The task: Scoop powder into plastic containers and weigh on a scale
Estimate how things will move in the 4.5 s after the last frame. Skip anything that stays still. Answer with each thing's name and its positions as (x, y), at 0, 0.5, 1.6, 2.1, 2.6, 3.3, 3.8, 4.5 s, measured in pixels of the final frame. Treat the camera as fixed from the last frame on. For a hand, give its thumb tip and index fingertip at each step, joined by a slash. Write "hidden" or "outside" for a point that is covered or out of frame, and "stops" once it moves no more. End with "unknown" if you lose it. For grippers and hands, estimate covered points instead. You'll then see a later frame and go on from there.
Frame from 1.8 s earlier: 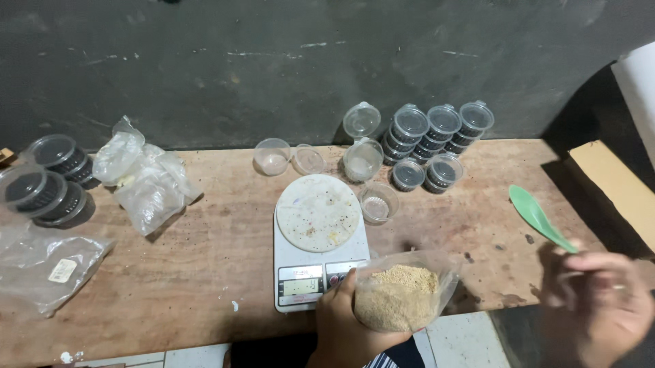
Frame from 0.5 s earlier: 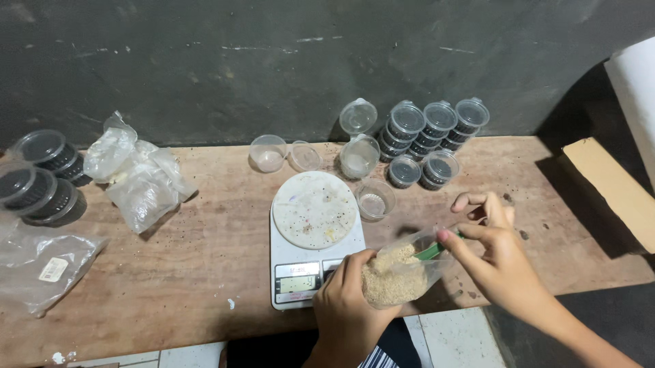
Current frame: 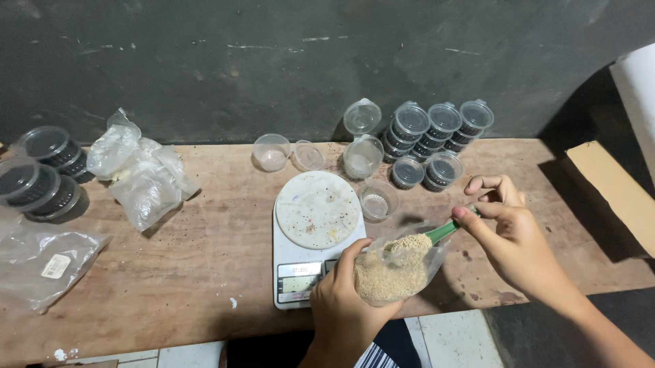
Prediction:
green plastic spoon: (432, 237) (436, 196) (421, 174) (414, 165) (423, 156) (349, 151) (343, 152) (440, 179)
clear bag of beige powder: (396, 270) (380, 254) (217, 245) (219, 250) stops
clear plastic cup with hinged lid: (377, 201) (377, 201) (377, 201) (377, 201) (386, 196) (321, 201) (316, 200) (314, 202)
left hand: (403, 297)/(366, 244) (390, 284)/(348, 226) (248, 248)/(190, 238) (249, 254)/(191, 241) (250, 255)/(196, 240) stops
right hand: (457, 213)/(449, 226) (468, 169)/(453, 175) (445, 177)/(435, 172) (378, 222)/(400, 181) (382, 215)/(409, 174) (320, 221)/(338, 173) (312, 220)/(333, 172) (427, 209)/(436, 194)

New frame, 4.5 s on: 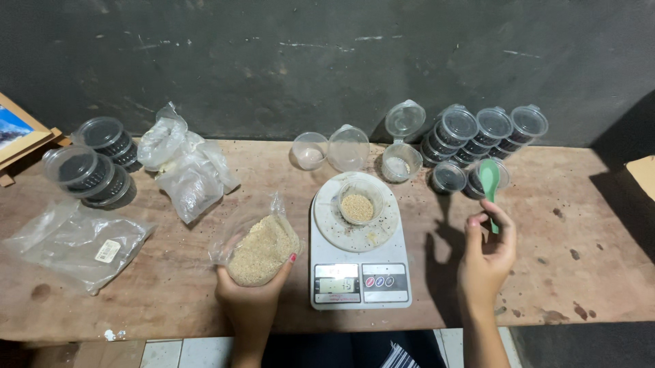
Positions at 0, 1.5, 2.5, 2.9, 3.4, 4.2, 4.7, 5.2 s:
green plastic spoon: (490, 189) (308, 233) (325, 239) (377, 193) (383, 193) (372, 196) (310, 252) (309, 250)
clear bag of beige powder: (259, 248) (289, 259) (285, 259) (282, 252) (279, 251) (282, 253) (283, 258) (290, 259)
left hand: (290, 257)/(240, 240) (288, 258)/(267, 242) (287, 260)/(263, 242) (295, 263)/(255, 241) (296, 260)/(251, 241) (298, 260)/(255, 242) (294, 258)/(261, 242) (283, 261)/(265, 243)
right hand: (475, 219)/(485, 204) (313, 232)/(327, 228) (349, 217)/(354, 225) (404, 179)/(405, 183) (401, 186)/(406, 196) (400, 187)/(414, 189) (325, 244)/(324, 237) (313, 235)/(306, 238)

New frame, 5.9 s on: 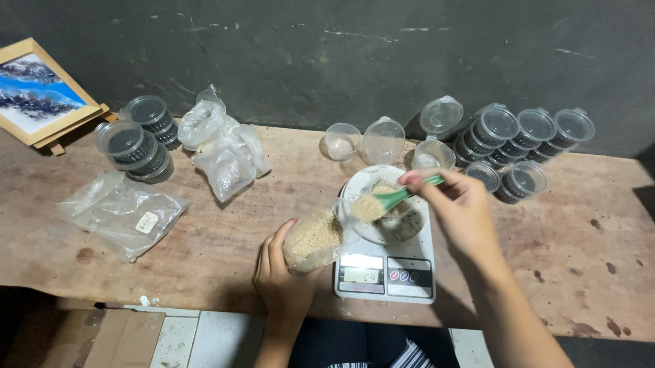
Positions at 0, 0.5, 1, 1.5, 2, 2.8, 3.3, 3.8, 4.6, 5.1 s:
green plastic spoon: (390, 198) (410, 182) (431, 174) (338, 221) (337, 230) (419, 181) (425, 175) (441, 183) (331, 231) (403, 179)
right hand: (410, 184)/(404, 180) (433, 175)/(429, 173) (459, 168)/(453, 169) (350, 216)/(354, 210) (350, 213)/(344, 213) (447, 163)/(441, 162) (443, 180)/(446, 178) (468, 177)/(465, 179) (340, 217)/(338, 216) (423, 164)/(419, 161)

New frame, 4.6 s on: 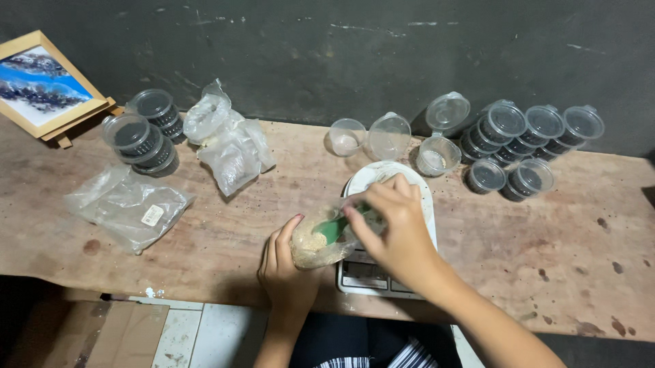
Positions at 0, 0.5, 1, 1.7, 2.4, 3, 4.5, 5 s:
green plastic spoon: (336, 225) (408, 174) (444, 165) (470, 168) (318, 234) (298, 225) (294, 227) (293, 227)
clear bag of beige powder: (321, 238) (318, 234) (316, 233) (317, 232) (308, 236) (295, 226) stops
clear plastic cup with hinged lid: (396, 191) (396, 191) (396, 191) (396, 191) (396, 191) (398, 195) (476, 230) (476, 231)
left hand: (312, 243)/(299, 220) (326, 238)/(295, 219) (319, 245)/(292, 218) (322, 242)/(293, 218) (313, 245)/(288, 219) (324, 237)/(276, 216) stops
right hand: (345, 210)/(342, 210) (429, 159)/(424, 156) (464, 169)/(465, 167) (511, 168)/(505, 171) (325, 235)/(323, 207) (380, 218)/(411, 152) (472, 253)/(481, 243) (453, 257)/(465, 224)

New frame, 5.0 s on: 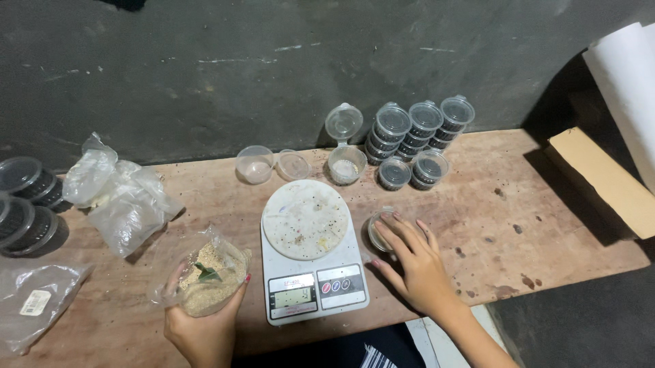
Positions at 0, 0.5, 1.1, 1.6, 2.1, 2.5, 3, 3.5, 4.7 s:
clear plastic cup with hinged lid: (387, 231) (387, 230) (386, 228) (385, 225) (385, 224) (386, 226) (386, 228) (388, 229) (423, 202)
right hand: (374, 261)/(376, 226) (371, 260)/(374, 229) (377, 253)/(372, 227) (377, 248)/(372, 224) (369, 241)/(375, 223) (371, 239)/(369, 218) (372, 255)/(375, 222) (367, 260)/(380, 220) (365, 192)/(365, 175)

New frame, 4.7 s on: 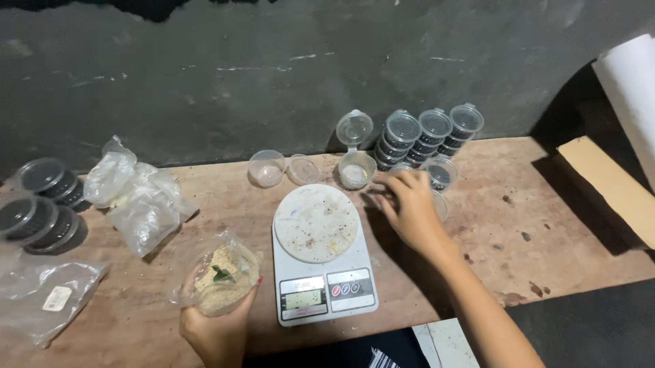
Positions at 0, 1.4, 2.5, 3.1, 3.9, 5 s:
green plastic spoon: (221, 274) (223, 271) (222, 273) (224, 273) (223, 273) (247, 256)
clear bag of beige powder: (222, 276) (221, 273) (222, 275) (220, 275) (221, 274) (248, 283)
clear plastic cup with hinged lid: (356, 170) (361, 160) (375, 208) (377, 205) (378, 201) (362, 209)
left hand: (256, 276)/(200, 265) (256, 277)/(199, 267) (256, 278)/(200, 267) (254, 275)/(199, 267) (255, 278)/(198, 267) (243, 282)/(220, 267)
right hand: (375, 197)/(375, 181) (365, 174)/(364, 170) (367, 234)/(376, 210) (386, 225)/(385, 217) (382, 224)/(383, 202) (265, 263)/(265, 259)

